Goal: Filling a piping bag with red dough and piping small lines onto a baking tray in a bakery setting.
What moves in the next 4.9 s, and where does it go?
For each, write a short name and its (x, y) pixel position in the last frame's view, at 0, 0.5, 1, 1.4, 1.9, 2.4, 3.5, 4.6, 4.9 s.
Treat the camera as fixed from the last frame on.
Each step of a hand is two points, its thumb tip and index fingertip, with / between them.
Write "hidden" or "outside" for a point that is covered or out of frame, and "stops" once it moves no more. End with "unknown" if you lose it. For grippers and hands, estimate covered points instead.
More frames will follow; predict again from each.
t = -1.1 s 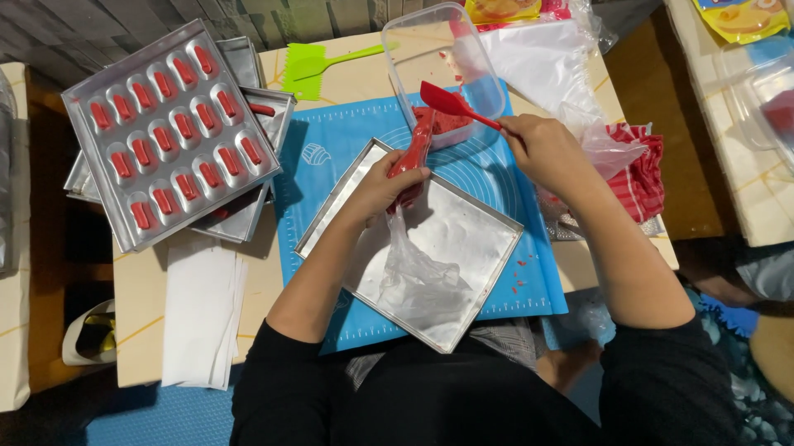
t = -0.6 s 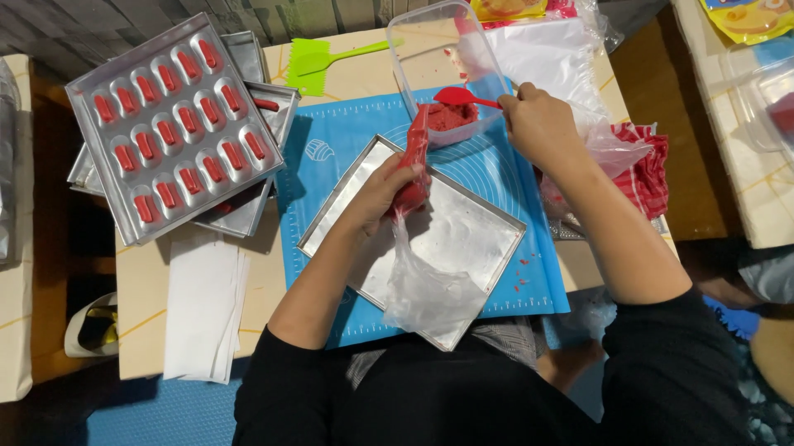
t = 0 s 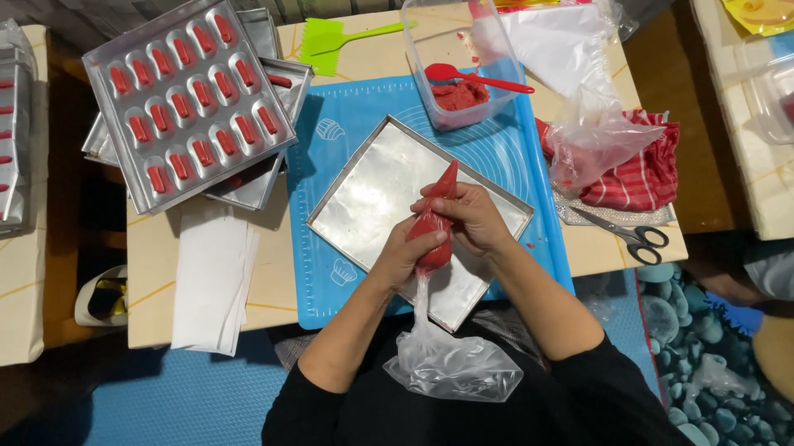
piping bag of red dough: (431, 245) (417, 265) (410, 273) (405, 276) (404, 277) (421, 283) (472, 294) stops
black-handled scissors: (624, 233) (624, 233) (624, 233) (624, 233) (624, 233) (627, 240) (564, 305) stops
left hand: (442, 235)/(440, 226) (433, 258)/(429, 244) (399, 233)/(424, 232) (400, 237)/(424, 241) (402, 236)/(425, 244) (429, 247)/(445, 251) (504, 270)/(507, 282) stops
right hand: (433, 203)/(425, 191) (424, 215)/(410, 211) (424, 212)/(404, 209) (432, 212)/(413, 212) (483, 213)/(470, 193) (646, 252)/(638, 225) (571, 327)/(543, 310) (560, 323)/(547, 311) (562, 325)/(554, 316)

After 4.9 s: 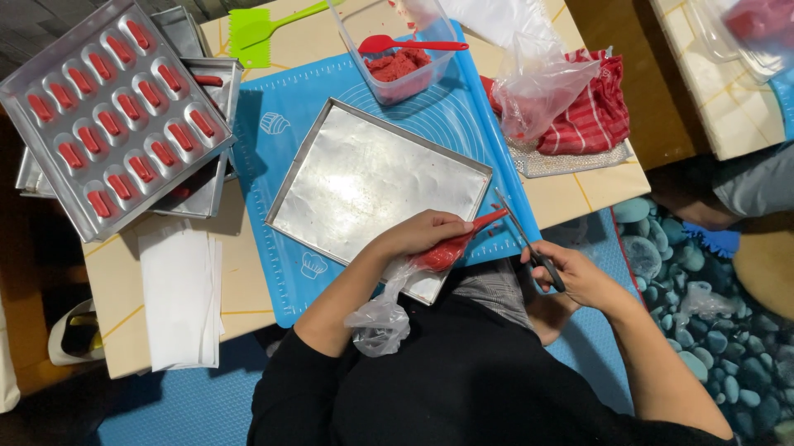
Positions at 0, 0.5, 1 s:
piping bag of red dough: (439, 254) (397, 235) (369, 225)
black-handled scissors: (530, 248) (579, 184) (577, 173)
left hand: (468, 228)/(470, 242) (395, 199)/(411, 205) (346, 193)/(365, 182)
right hand: (528, 270)/(522, 264) (599, 217)/(596, 179) (611, 198)/(595, 164)

